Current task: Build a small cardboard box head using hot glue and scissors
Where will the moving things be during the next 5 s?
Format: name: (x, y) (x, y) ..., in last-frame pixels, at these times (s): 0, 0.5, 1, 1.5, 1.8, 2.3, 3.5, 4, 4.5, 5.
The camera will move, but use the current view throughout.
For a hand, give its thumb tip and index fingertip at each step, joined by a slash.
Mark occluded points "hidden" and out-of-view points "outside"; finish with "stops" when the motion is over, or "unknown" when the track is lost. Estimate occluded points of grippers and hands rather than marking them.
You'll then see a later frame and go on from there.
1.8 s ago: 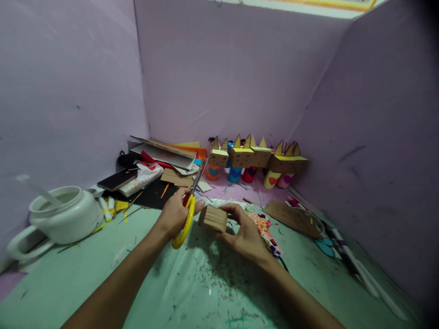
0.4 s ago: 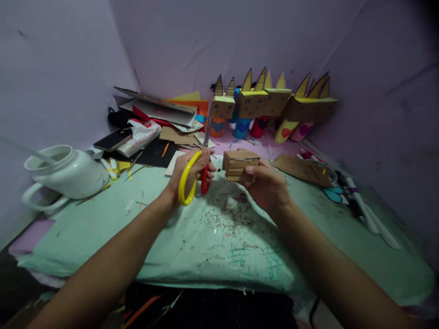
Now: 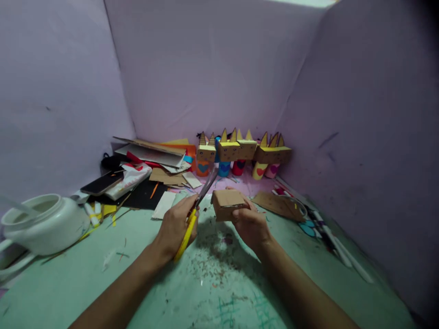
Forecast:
small cardboard box: (228, 204) (218, 211) (220, 213) (216, 222) (213, 218) (218, 219) (219, 217) (219, 213) (235, 198) (231, 203)
left hand: (199, 212)/(205, 205) (209, 218)/(206, 207) (207, 215)/(205, 206) (210, 216)/(201, 206) (209, 216)/(201, 206) (212, 222)/(204, 206) (217, 226)/(208, 211) (208, 212)/(203, 208) (187, 225)/(201, 196) (191, 218)/(203, 200)
right hand: (235, 214)/(227, 187) (214, 219)/(215, 198) (220, 241)/(220, 197) (207, 251)/(209, 202) (212, 223)/(210, 197) (216, 223)/(213, 200) (218, 226)/(220, 195) (219, 228)/(214, 196) (232, 205)/(235, 182) (222, 215)/(229, 184)

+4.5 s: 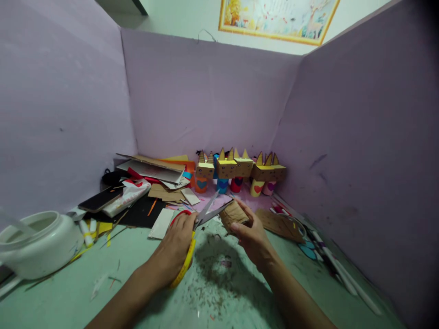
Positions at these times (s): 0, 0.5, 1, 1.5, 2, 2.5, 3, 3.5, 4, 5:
small cardboard box: (233, 217) (229, 222) (230, 223) (230, 222) (230, 221) (229, 221) (214, 233) (227, 221) (220, 231) (222, 230)
red and yellow handled scissors: (195, 227) (199, 230) (199, 230) (198, 233) (196, 237) (179, 215) (183, 224) (199, 227) (201, 231) (187, 221)
left hand: (184, 245)/(199, 214) (188, 238)/(201, 218) (186, 237)/(198, 228) (186, 238)/(194, 236) (185, 245)/(193, 245) (186, 216)/(183, 210) (204, 231)/(195, 218) (188, 233)/(199, 213) (189, 233)/(199, 219) (205, 232)/(195, 212)
right hand: (230, 225)/(233, 200) (220, 234)/(227, 202) (220, 236)/(229, 202) (221, 235)/(229, 203) (220, 231)/(229, 203) (233, 229)/(227, 205) (226, 235)/(213, 225) (233, 219)/(228, 211) (224, 229)/(220, 219) (233, 222)/(221, 219)

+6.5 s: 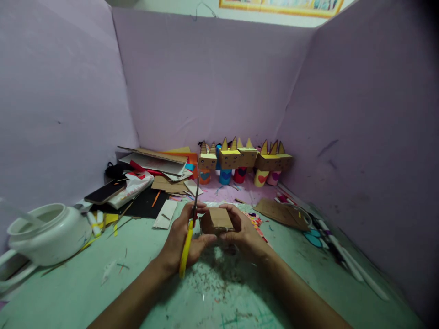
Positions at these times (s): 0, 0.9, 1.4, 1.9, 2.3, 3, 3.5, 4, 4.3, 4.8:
small cardboard box: (217, 222) (237, 211) (238, 208) (236, 209) stops
red and yellow handled scissors: (192, 220) (197, 216) (207, 221) (207, 222) (206, 222) (207, 222) (206, 224) (205, 226) (205, 228) (193, 220)
left hand: (211, 235)/(204, 210) (196, 221)/(204, 204) (193, 226)/(208, 205) (195, 223)/(208, 206) (194, 223)/(208, 208) (195, 223)/(208, 209) (193, 225)/(208, 211) (189, 230)/(205, 223) (188, 233)/(203, 227) (191, 223)/(195, 222)
right hand: (219, 241)/(221, 209) (237, 226)/(237, 195) (235, 227)/(235, 192) (233, 228)/(233, 194) (232, 227)/(232, 195) (233, 227)/(232, 195) (233, 229)/(232, 196) (232, 230)/(231, 197) (233, 229)/(231, 197) (234, 226)/(232, 198)

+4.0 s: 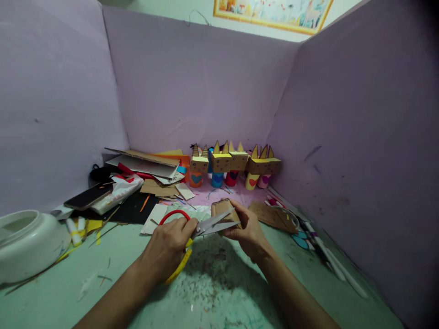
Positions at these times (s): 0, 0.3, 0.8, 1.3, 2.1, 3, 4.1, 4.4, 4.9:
small cardboard box: (224, 215) (226, 215) (225, 215) (224, 217) (227, 218) (227, 221) (228, 218) (223, 225) (224, 226)
red and yellow handled scissors: (195, 231) (195, 233) (183, 226) (174, 215) (186, 217) (190, 226) (191, 222) (192, 227) (191, 233)
left hand: (178, 236)/(195, 228) (177, 239)/(193, 232) (181, 228)/(185, 228) (175, 220)/(178, 216) (177, 227)/(192, 207) (178, 234)/(195, 216) (181, 234)/(195, 214) (180, 237)/(195, 217) (179, 243)/(197, 226)
right hand: (221, 235)/(222, 201) (223, 234)/(222, 201) (224, 230)/(222, 202) (224, 238)/(225, 203) (225, 239)/(224, 203) (230, 244)/(224, 204) (229, 240)/(228, 203) (223, 248)/(221, 208) (225, 250)/(220, 210)

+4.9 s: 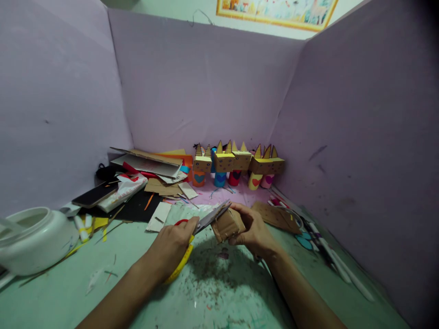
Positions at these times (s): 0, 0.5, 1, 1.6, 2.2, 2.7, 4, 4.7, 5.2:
small cardboard box: (228, 225) (226, 217) (225, 219) (208, 231) (225, 219) (230, 215) stops
red and yellow handled scissors: (194, 231) (179, 214) (178, 212) (182, 217) (187, 221) (202, 228) (199, 232) stops
left hand: (183, 241)/(200, 225) (184, 220)/(186, 219) (179, 221)/(180, 216) (205, 234)/(193, 212) (192, 223)/(195, 214) (189, 234)/(202, 211) (186, 235)/(204, 223) (186, 234)/(204, 219) (182, 237)/(200, 227)
right hand: (228, 248)/(224, 209) (229, 237)/(227, 205) (229, 236)/(226, 208) (205, 257)/(211, 219) (228, 226)/(223, 207) (224, 227)/(227, 202) stops

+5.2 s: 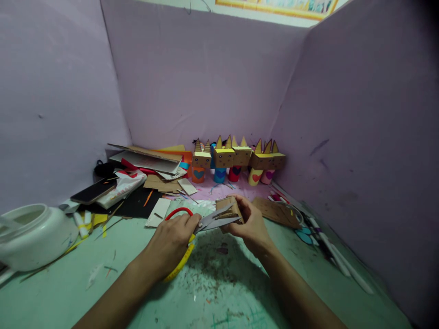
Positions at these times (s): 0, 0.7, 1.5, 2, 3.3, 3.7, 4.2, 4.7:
small cardboard box: (229, 212) (229, 213) (227, 210) (224, 213) (204, 222) (201, 221) (210, 221) (209, 233)
red and yellow handled scissors: (197, 228) (196, 229) (175, 213) (167, 213) (165, 219) stops
left hand: (181, 232)/(199, 222) (182, 238)/(195, 231) (169, 220)/(172, 219) (166, 220)/(164, 220) (201, 220)/(204, 207) (200, 219)/(202, 208) (208, 241)/(197, 205) (205, 249)/(207, 215)
right hand: (222, 225)/(226, 199) (222, 224)/(225, 200) (225, 224)/(228, 196) (216, 224)/(221, 195) (204, 240)/(210, 201) (204, 235)/(206, 202) (220, 220)/(214, 196) (207, 253)/(206, 209)

